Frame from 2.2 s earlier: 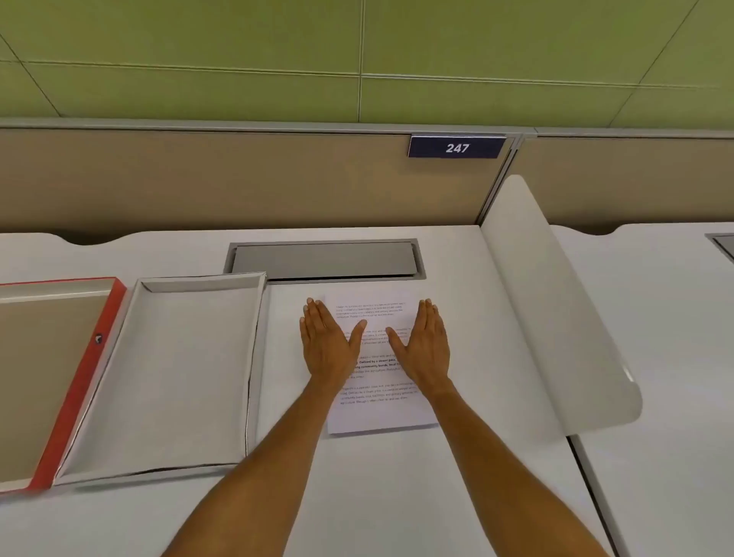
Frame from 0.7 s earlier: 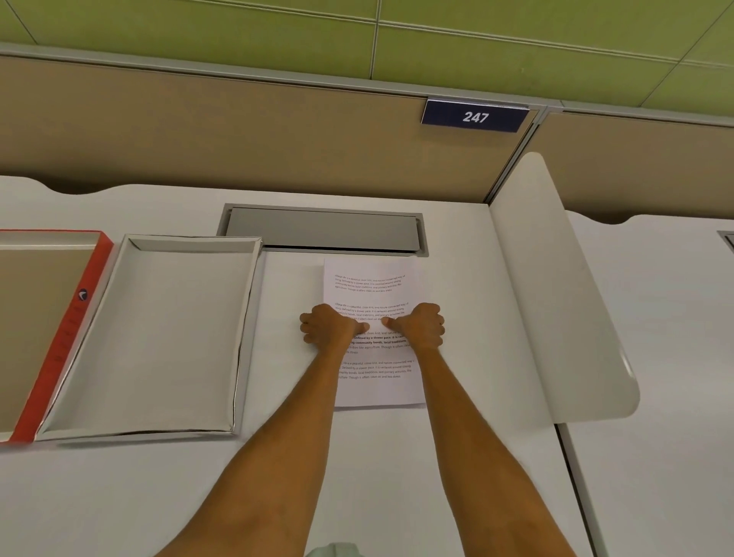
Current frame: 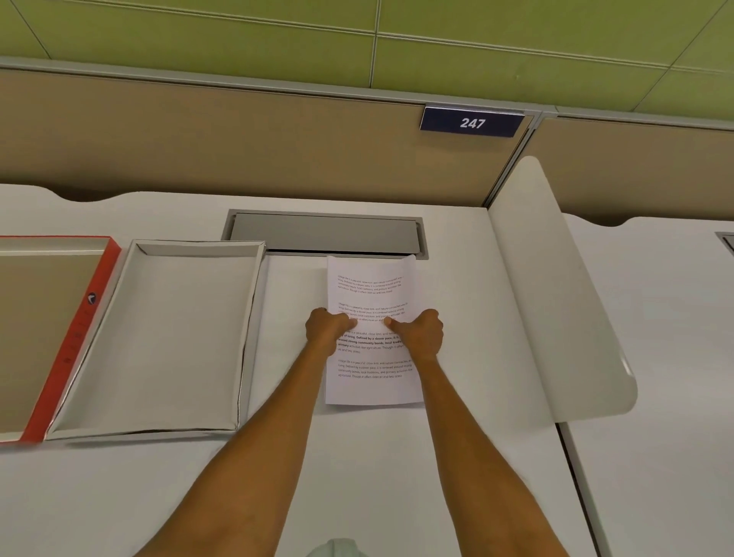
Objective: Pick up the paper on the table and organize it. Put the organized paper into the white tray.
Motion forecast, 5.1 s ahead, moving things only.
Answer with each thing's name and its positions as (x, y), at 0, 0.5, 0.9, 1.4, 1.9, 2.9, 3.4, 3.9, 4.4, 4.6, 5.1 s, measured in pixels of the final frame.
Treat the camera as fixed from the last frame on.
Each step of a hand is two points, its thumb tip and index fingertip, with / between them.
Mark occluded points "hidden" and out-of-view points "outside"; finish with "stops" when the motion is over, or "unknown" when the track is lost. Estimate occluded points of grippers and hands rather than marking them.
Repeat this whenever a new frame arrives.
stack of printed white paper: (373, 327) (385, 287) (397, 292) (393, 299) (393, 296) (326, 315) (231, 330) (162, 327) stops
left hand: (357, 324)/(343, 321) (359, 282)/(341, 269) (365, 300)/(348, 285) (372, 312)/(338, 285) (369, 303)/(341, 277) (308, 295)/(287, 290) (221, 312)/(197, 309) (157, 309)/(129, 310) (142, 312)/(133, 305) (142, 312)/(133, 303) (148, 318)/(143, 301)
right hand: (384, 319)/(418, 322) (402, 281)/(438, 282) (407, 298)/(444, 294) (402, 307)/(446, 283) (400, 304)/(442, 283) (343, 300)/(381, 292) (253, 314)/(295, 303) (186, 311)/(231, 300) (184, 314)/(217, 302) (185, 320)/(207, 304) (200, 320)/(194, 308)

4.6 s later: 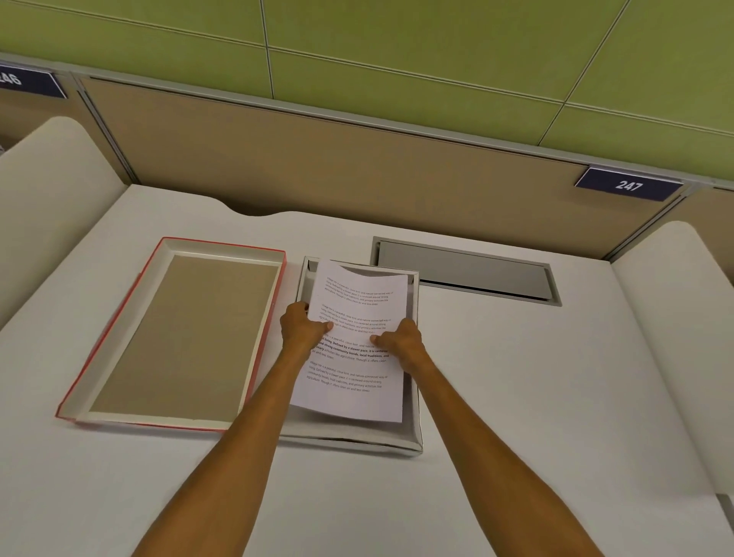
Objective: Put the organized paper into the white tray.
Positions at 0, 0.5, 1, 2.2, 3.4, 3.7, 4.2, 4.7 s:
left hand: (333, 326)/(319, 316) (330, 332)/(322, 315) (326, 336)/(319, 320) (332, 335)/(305, 324) (356, 400)/(354, 386) (354, 414)/(356, 395) (351, 412)/(350, 387) (354, 407)/(351, 385)
right hand: (371, 339)/(384, 326) (379, 340)/(383, 329) (384, 344)/(391, 333) (383, 356)/(395, 340) (373, 288)/(363, 273) (371, 290)/(358, 277) (369, 292)/(357, 277) (368, 296)/(357, 277)

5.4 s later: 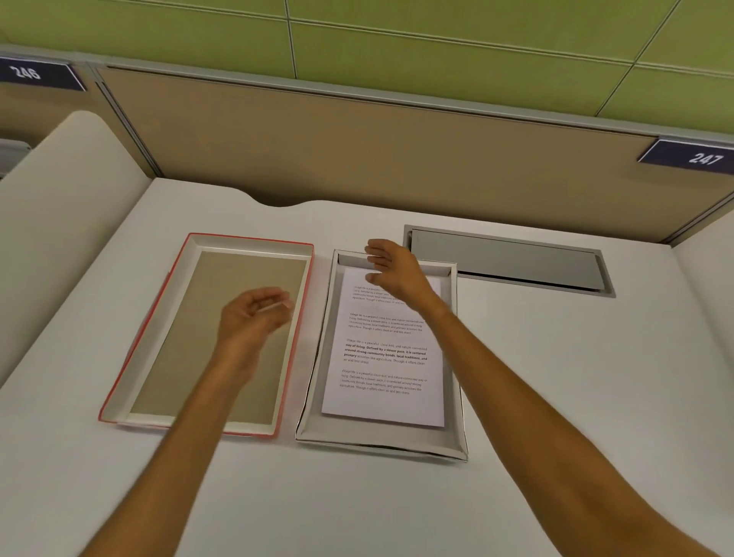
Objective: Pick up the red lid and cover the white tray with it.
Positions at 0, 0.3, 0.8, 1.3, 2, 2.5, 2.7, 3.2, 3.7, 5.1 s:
red box lid: (222, 331) (222, 331) (222, 331) (227, 333) (225, 315) (231, 316) (233, 333) (230, 333) (225, 319) (317, 310)
left hand: (291, 311)/(282, 295) (217, 299)/(204, 281) (172, 335)/(139, 310) (145, 337)/(137, 335) (141, 294)/(140, 275) (188, 296)/(173, 267) (161, 310)/(146, 283) (157, 349)/(141, 351) (122, 321)/(126, 319) (254, 303)/(273, 309)
right hand: (368, 282)/(372, 247) (317, 311)/(335, 284) (275, 366)/(293, 363) (280, 369)/(288, 369) (165, 255)/(183, 273) (199, 276)/(201, 272) (219, 279)/(227, 274) (262, 313)/(263, 297) (179, 262)/(196, 279) (394, 261)/(382, 262)

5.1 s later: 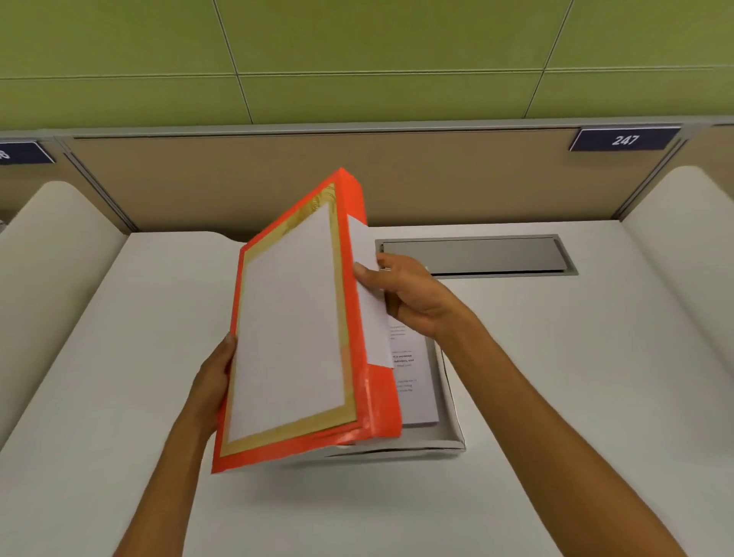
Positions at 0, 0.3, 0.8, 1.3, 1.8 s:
red box lid: (298, 327) (359, 347) (378, 355) stops
left hand: (238, 331)/(258, 335) (288, 334)/(287, 321) (315, 343)/(304, 325) (315, 344)/(302, 326) (335, 337)/(315, 310)
right hand: (358, 268)/(350, 272) (427, 300)/(426, 315) (443, 323)/(441, 348) (436, 322)/(434, 347) (406, 331)/(428, 302)

